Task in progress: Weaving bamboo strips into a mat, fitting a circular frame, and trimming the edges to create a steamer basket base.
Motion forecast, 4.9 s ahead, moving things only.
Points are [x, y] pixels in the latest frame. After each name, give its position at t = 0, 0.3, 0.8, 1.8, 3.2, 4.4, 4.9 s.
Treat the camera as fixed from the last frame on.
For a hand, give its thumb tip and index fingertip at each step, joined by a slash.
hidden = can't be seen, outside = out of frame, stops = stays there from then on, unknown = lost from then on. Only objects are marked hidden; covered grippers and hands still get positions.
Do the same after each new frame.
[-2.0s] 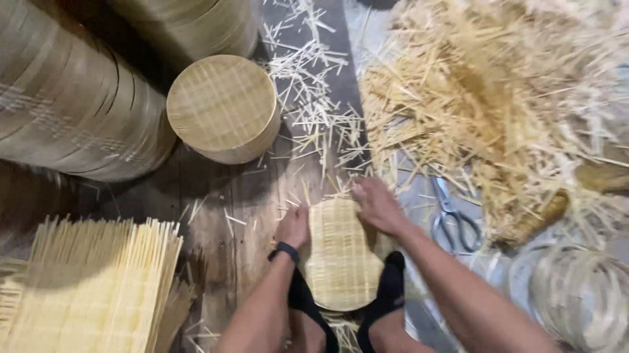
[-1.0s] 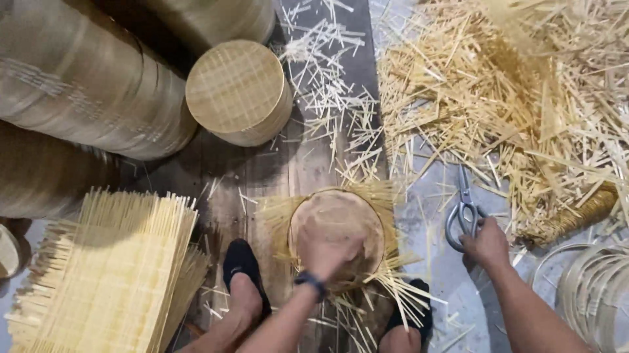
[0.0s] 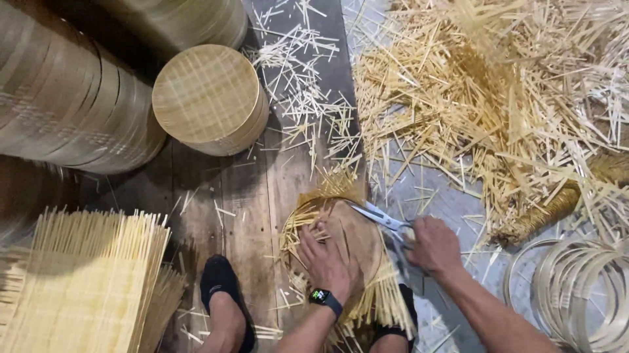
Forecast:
metal scissors: [389, 226] [386, 224] [391, 219] [379, 214] [396, 222] [398, 225] [402, 219]
round wooden mold with handle: [339, 245] [343, 249] [342, 253] [330, 243] [329, 243] [326, 250] [319, 249]
round woven bamboo tray: [337, 245] [339, 249] [337, 253] [330, 244] [329, 245] [326, 250] [319, 249]
left hand: [352, 255]/[320, 220] [351, 264]/[330, 220] [333, 269]/[346, 224] [357, 257]/[337, 225] [356, 254]/[322, 214] [346, 266]/[328, 228] [340, 260]/[334, 228]
right hand: [400, 240]/[417, 227] [399, 236]/[414, 224] [403, 235]/[413, 220] [401, 230]/[407, 216] [404, 235]/[414, 222] [411, 228]/[412, 217] [412, 230]/[415, 221]

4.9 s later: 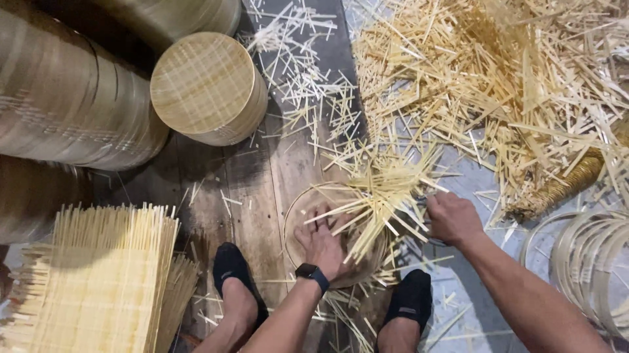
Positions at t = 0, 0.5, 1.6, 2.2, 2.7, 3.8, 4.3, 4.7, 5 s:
metal scissors: [419, 204] [395, 205] [496, 166] [469, 201] stops
round wooden mold with handle: [334, 237] [336, 237] [343, 247] [351, 253] [347, 252] [345, 237] [378, 215] [386, 235] [385, 238]
round woven bamboo tray: [334, 237] [335, 237] [343, 246] [352, 251] [347, 252] [343, 240] [370, 210] [351, 207] [288, 204]
left hand: [355, 248]/[348, 216] [356, 262]/[359, 229] [329, 208]/[320, 195] [367, 199]/[357, 196] [300, 233]/[299, 237] [311, 263]/[307, 255] [361, 239]/[345, 203] [330, 200]/[330, 186] [221, 178]/[228, 183]
right hand: [429, 215]/[433, 206] [430, 219]/[433, 215] [474, 164]/[486, 171] [393, 237]/[399, 240] [394, 256]/[394, 254] [382, 266]/[387, 274] [377, 234]/[381, 219] [408, 237]/[398, 223] [414, 246]/[398, 236]

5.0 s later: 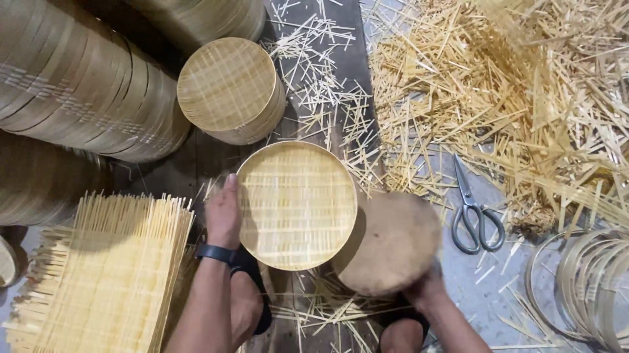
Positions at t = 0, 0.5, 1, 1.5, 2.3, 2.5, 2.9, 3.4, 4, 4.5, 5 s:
round wooden mold with handle: [387, 243] [400, 235] hidden hidden [345, 226] [345, 226] [345, 226] [345, 226] hidden hidden hidden
round woven bamboo tray: [296, 205] [337, 225] [342, 232] [342, 227] [218, 81] [219, 83] [226, 84] stops
woven bamboo mat: [120, 277] [120, 277] [120, 277] [120, 277] [120, 277] [120, 277] [120, 277] [113, 289] [341, 227] [355, 223] [349, 220]
left hand: [234, 178]/[240, 183] [282, 186]/[294, 189] [292, 198]/[291, 194] [373, 295]/[372, 263] [236, 133]/[245, 119] [239, 137]/[244, 120] [208, 211]/[164, 170] [138, 272]/[126, 262] [345, 293]/[364, 265] [326, 241]/[300, 217] [318, 243]/[323, 218]
right hand: [415, 252]/[400, 243] [400, 259]/[403, 244] [392, 264]/[393, 257] [396, 271]/[387, 274] [409, 283]/[405, 282] [409, 281]/[406, 279] [411, 275]/[407, 273] [410, 268]/[404, 268] [434, 232]/[421, 235] [437, 237]/[469, 210] [387, 246]/[401, 224]

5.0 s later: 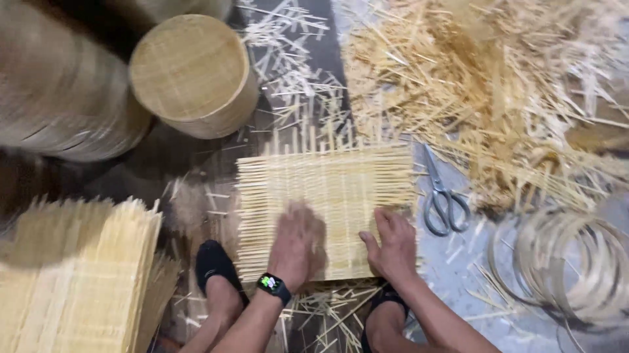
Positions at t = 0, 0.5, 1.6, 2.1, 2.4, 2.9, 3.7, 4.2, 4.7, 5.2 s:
thin bamboo hoop: hidden hidden outside [435, 166] [357, 194] [333, 225] [328, 205] [329, 208] [334, 210] [336, 218]
left hand: [295, 236]/[301, 210] [322, 262]/[338, 227] [322, 257]/[338, 228] [331, 196]/[347, 189] [325, 217]/[329, 238] [246, 179]/[270, 179] [274, 202]/[270, 191] [281, 207]/[275, 207] [285, 207]/[281, 205] [288, 217]/[283, 218]
right hand: [364, 234]/[376, 213] [489, 278]/[504, 278] outside [556, 240]/[541, 238] [477, 200]/[460, 177] [396, 145]/[396, 172] [380, 195]/[384, 183] [380, 203]/[388, 196] [385, 204]/[389, 198] [386, 206]/[390, 200]

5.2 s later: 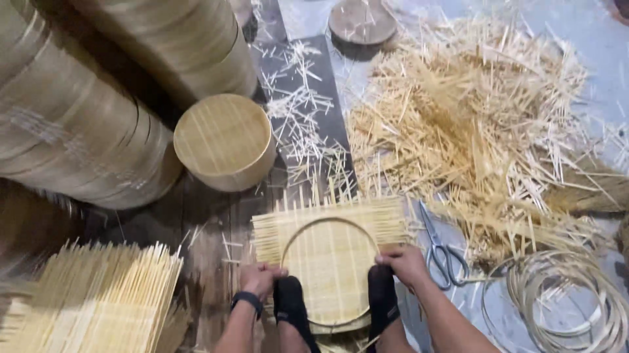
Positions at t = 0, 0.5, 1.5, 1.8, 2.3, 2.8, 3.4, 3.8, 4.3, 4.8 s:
metal scissors: [440, 250] [440, 250] [440, 250] [440, 250] [440, 250] [440, 250] [440, 250] [440, 250] [428, 248] [425, 292]
round wooden mold with handle: hidden hidden hidden hidden hidden hidden hidden [350, 248] [341, 259] [330, 252]
woven bamboo mat: [331, 260] [341, 253] [335, 255] [330, 262] [328, 264] [325, 260] [330, 266] [359, 251] [348, 257] [335, 250]
thin bamboo hoop: [330, 272] [343, 273] [335, 269] [330, 268] [329, 271] [326, 268] [330, 266] [352, 254] [341, 261] [330, 254]
left hand: [283, 271]/[278, 273] [331, 219]/[332, 214] [327, 215]/[325, 219] [324, 210]/[316, 224] [321, 212]/[315, 223] [290, 225]/[288, 234] [309, 234]/[296, 234] [343, 295]/[343, 289] [358, 294]/[356, 239] [356, 256]/[329, 225]
right hand: [378, 259]/[381, 254] [316, 324]/[316, 278] [339, 219]/[338, 214] [341, 214]/[340, 224] [345, 205]/[336, 210] [299, 211]/[310, 218] [412, 231]/[414, 228] [440, 278]/[440, 278] [428, 275]/[442, 263] [423, 310]/[438, 303]

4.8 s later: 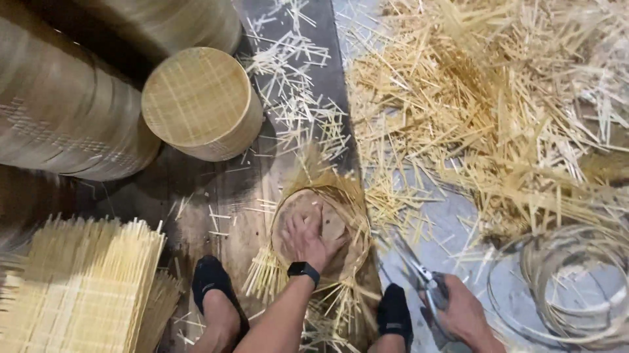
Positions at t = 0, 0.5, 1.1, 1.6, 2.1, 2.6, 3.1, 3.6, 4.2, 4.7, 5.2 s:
metal scissors: [425, 278] [406, 249] [396, 245] [398, 235] [399, 233] [382, 227] [375, 224] [385, 232] [379, 226] [374, 221] [378, 227]
round wooden mold with handle: [319, 233] [332, 243] [333, 247] [330, 252] [331, 253] [332, 258] [329, 258] [323, 256] [322, 253] [325, 255] [325, 261]
woven bamboo mat: [319, 235] [331, 245] [333, 249] [330, 252] [331, 253] [332, 258] [329, 258] [323, 256] [322, 253] [325, 255] [325, 261]
thin bamboo hoop: [319, 235] [331, 245] [333, 249] [330, 252] [331, 253] [332, 258] [329, 258] [323, 256] [322, 253] [325, 255] [325, 261]
left hand: [348, 239]/[320, 204] [353, 247]/[316, 218] [357, 254]/[326, 215] [342, 272]/[341, 226] [364, 269]/[342, 235] [347, 292]/[352, 252] [351, 270]/[327, 225] [336, 268]/[330, 230] [332, 272]/[326, 227] [352, 272]/[337, 236] [338, 290]/[343, 256]
right hand: [422, 296]/[440, 288] [414, 267]/[422, 252] [404, 251]/[412, 235] [412, 250]/[419, 242] [404, 239]/[414, 233] [395, 238]/[406, 230] [393, 234]/[401, 230] [406, 248]/[409, 232] [386, 241]/[401, 221] [392, 236]/[399, 223] [395, 243]/[402, 230]

